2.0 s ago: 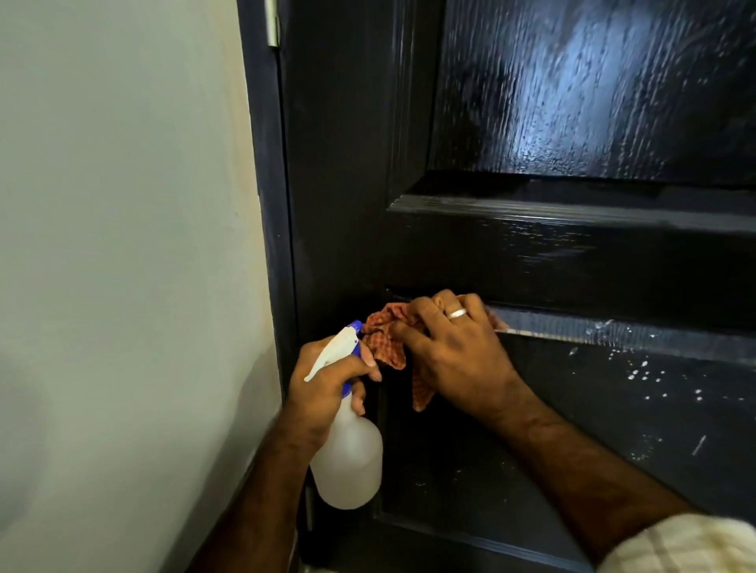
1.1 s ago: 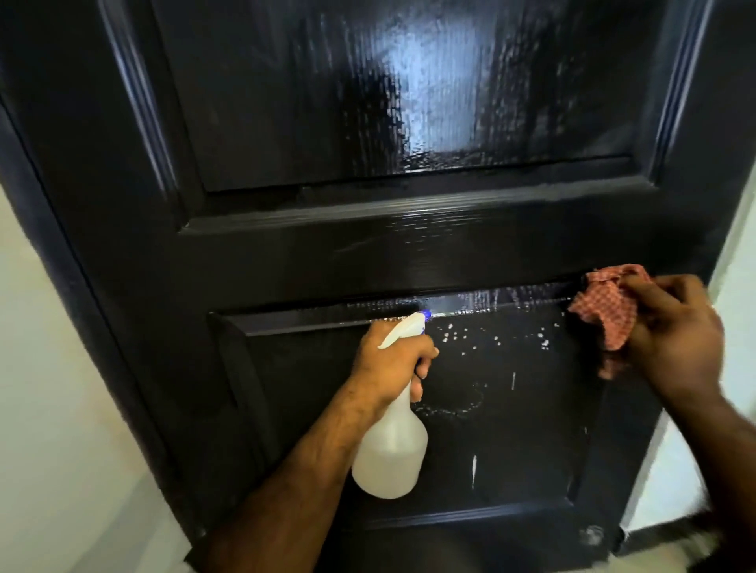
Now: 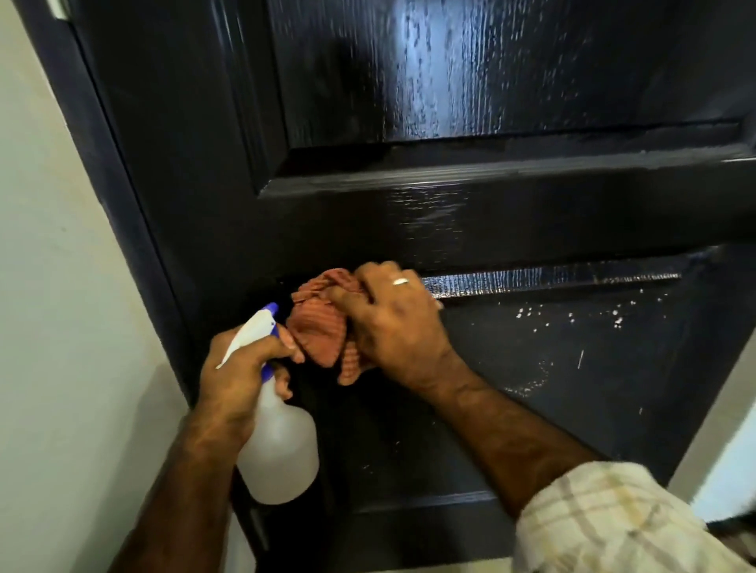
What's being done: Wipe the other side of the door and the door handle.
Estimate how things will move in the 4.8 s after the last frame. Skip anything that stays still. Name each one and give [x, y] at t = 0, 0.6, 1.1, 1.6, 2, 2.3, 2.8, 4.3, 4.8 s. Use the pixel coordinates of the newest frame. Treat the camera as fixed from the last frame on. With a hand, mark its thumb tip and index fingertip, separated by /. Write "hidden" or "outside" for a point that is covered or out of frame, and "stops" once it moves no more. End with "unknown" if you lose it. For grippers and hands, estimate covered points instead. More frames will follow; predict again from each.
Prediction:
translucent spray bottle with white and blue trigger: [272, 421] [474, 405] [474, 417] [437, 427] [434, 432] [426, 453] [394, 503] [319, 546] [304, 533]
red checkered cloth: [328, 317] [611, 304] [531, 378] [506, 372] [478, 346] [573, 322] [500, 293] [355, 373] [320, 375]
left hand: [291, 344]/[296, 348] [491, 342]/[505, 342] [495, 362]/[497, 361] [457, 367]/[460, 366] [452, 376]/[454, 375] [442, 395]/[445, 392] [408, 439]/[405, 442] [332, 479]/[335, 480] [314, 476]/[303, 473]
right hand: [352, 308]/[338, 287] [614, 316]/[621, 292] [548, 385]/[535, 353] [528, 380]/[517, 346] [494, 352]/[488, 326] [583, 336]/[589, 311] [523, 308]/[524, 281] [382, 373]/[379, 355] [341, 374]/[337, 362]

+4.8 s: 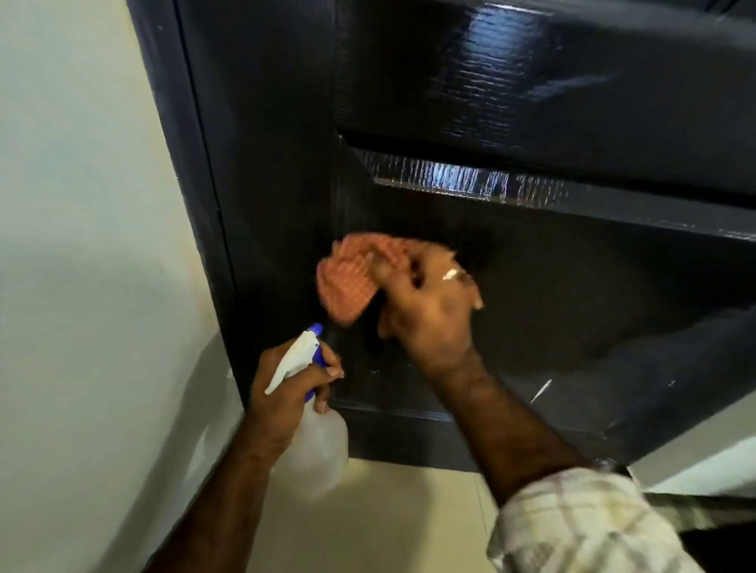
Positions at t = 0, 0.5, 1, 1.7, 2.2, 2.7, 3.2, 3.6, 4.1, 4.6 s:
translucent spray bottle with white and blue trigger: [314, 423] [287, 429] [305, 470] [313, 480] [320, 499] outside outside outside outside [417, 544]
red checkered cloth: [360, 269] [358, 245] [359, 331] [424, 409] [445, 436] outside outside outside outside [580, 403]
left hand: [331, 372]/[323, 366] [302, 367]/[294, 362] [326, 413]/[329, 410] [334, 428]/[334, 424] [338, 446]/[337, 442] outside outside outside outside [460, 491]/[453, 497]
right hand: [384, 274]/[383, 260] [381, 252]/[370, 231] [362, 337]/[356, 321] [414, 409]/[410, 399] [441, 423]/[437, 426] outside/[501, 557] outside outside outside [566, 418]/[585, 417]

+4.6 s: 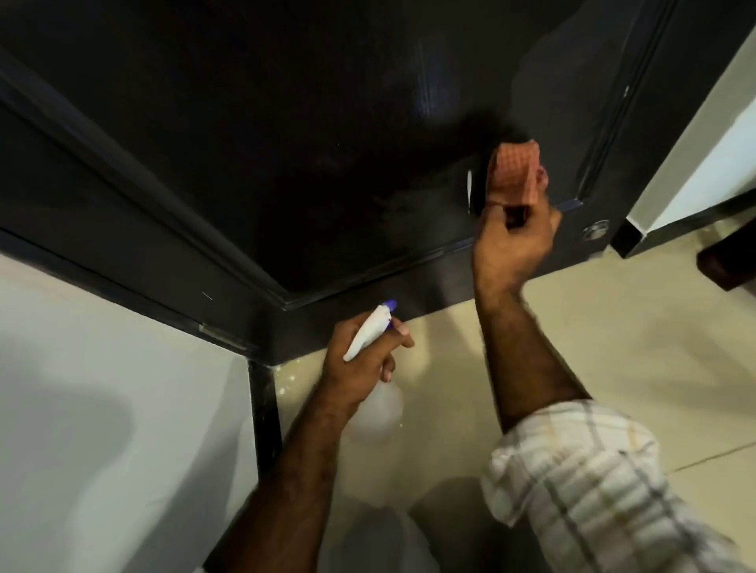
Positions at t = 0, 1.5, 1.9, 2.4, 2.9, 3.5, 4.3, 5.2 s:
translucent spray bottle with white and blue trigger: [374, 390] [333, 326] [339, 316] [384, 286] [427, 255] [441, 221] [478, 144] outside
red checkered cloth: [514, 175] [489, 202] [484, 227] [502, 224] [554, 203] [605, 119] outside outside
left hand: [402, 329]/[401, 335] [340, 269]/[348, 274] [346, 259]/[353, 266] [395, 228]/[402, 234] [443, 190]/[449, 198] [464, 149]/[468, 159] [510, 38]/[517, 56] outside
right hand: [501, 201]/[527, 188] [492, 207]/[503, 188] [488, 224]/[486, 210] [501, 219]/[517, 199] [553, 195]/[571, 184] [592, 128]/[616, 124] outside outside

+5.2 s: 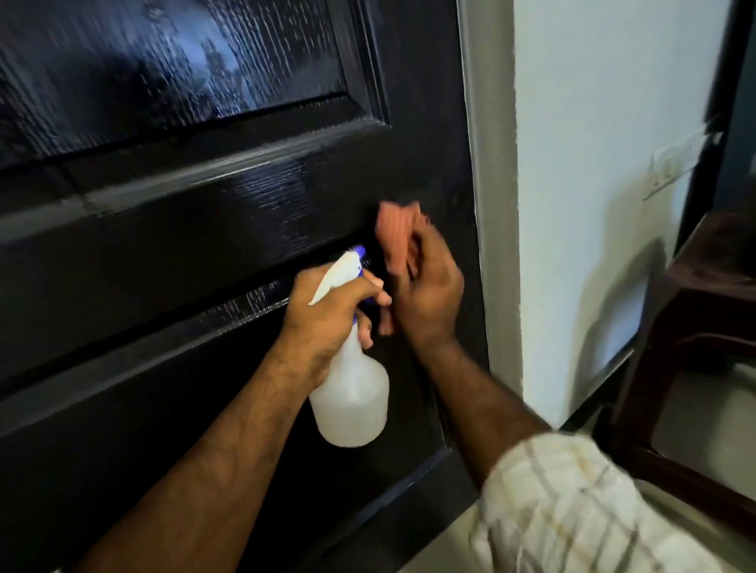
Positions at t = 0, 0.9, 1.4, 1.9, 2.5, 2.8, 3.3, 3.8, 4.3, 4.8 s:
translucent spray bottle with white and blue trigger: [350, 366] [355, 330] [399, 499] [409, 527] [409, 551] [409, 543] [398, 531] [383, 548] [358, 568] [372, 552]
red checkered cloth: [397, 239] [425, 98] [489, 442] [492, 450] [479, 495] [453, 505] [473, 461] [445, 459] [466, 451] [445, 461]
left hand: [372, 285]/[378, 288] [373, 244]/[377, 252] [415, 440]/[418, 443] [417, 470]/[419, 472] [420, 498]/[420, 501] [417, 491]/[420, 496] [408, 477]/[411, 479] [390, 492]/[392, 497] [369, 511]/[373, 513] [383, 492]/[384, 494]
right hand: [398, 254]/[413, 217] [424, 120]/[457, 88] [480, 443]/[486, 451] [491, 461]/[497, 444] [476, 491]/[479, 488] [451, 503]/[456, 491] [474, 458]/[496, 453] [433, 466]/[437, 472] [457, 454]/[457, 452] [441, 473]/[442, 458]

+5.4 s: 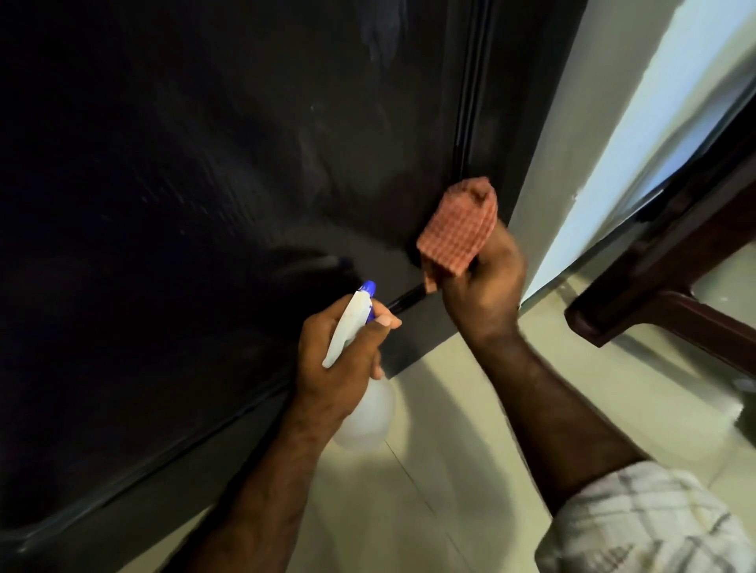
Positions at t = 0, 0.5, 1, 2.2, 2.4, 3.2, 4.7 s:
translucent spray bottle with white and blue trigger: [363, 388] [300, 450] [162, 565] [238, 528] [218, 538] outside outside
red checkered cloth: [457, 229] [421, 306] [243, 438] [395, 333] [358, 390] [223, 436] outside
left hand: [387, 314]/[388, 321] [314, 377]/[322, 379] [164, 488]/[166, 483] [249, 466]/[254, 461] [229, 472]/[234, 468] outside/[155, 555] outside
right hand: [447, 234]/[445, 235] [404, 307]/[415, 300] [239, 452]/[249, 418] [374, 342]/[399, 322] [339, 401]/[364, 380] [215, 463]/[240, 429] [13, 555]/outside

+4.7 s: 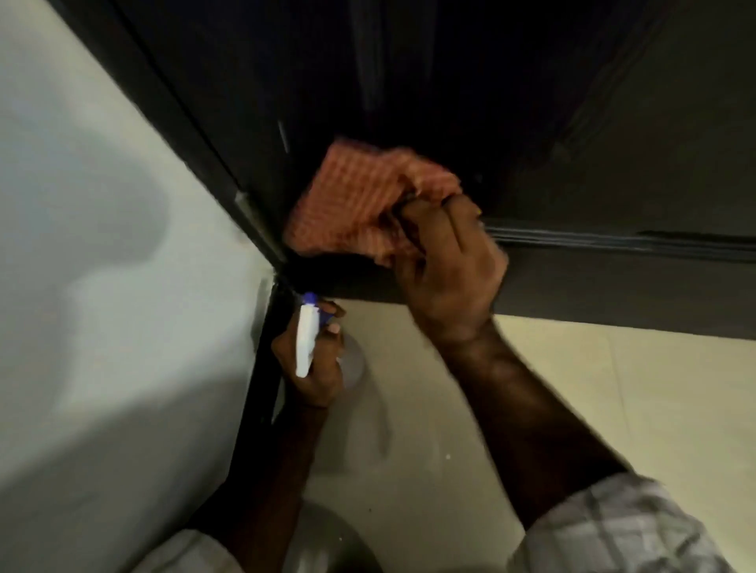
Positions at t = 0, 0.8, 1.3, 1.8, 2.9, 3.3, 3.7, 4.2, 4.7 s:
translucent spray bottle with white and blue trigger: [328, 347] [325, 345] [323, 344] [316, 323] [171, 345] [104, 272] hidden [77, 138] [318, 350]
red checkered cloth: [364, 201] [352, 304] [314, 233] [267, 72] hidden hidden hidden hidden [399, 229]
left hand: [331, 324]/[335, 310] [324, 324]/[320, 318] [323, 325]/[324, 307] [312, 281]/[309, 278] [120, 199]/[131, 193] [32, 34]/[50, 29] unknown
right hand: [406, 225]/[404, 202] [357, 311]/[356, 303] [319, 245]/[316, 221] [289, 85]/[287, 38] unknown

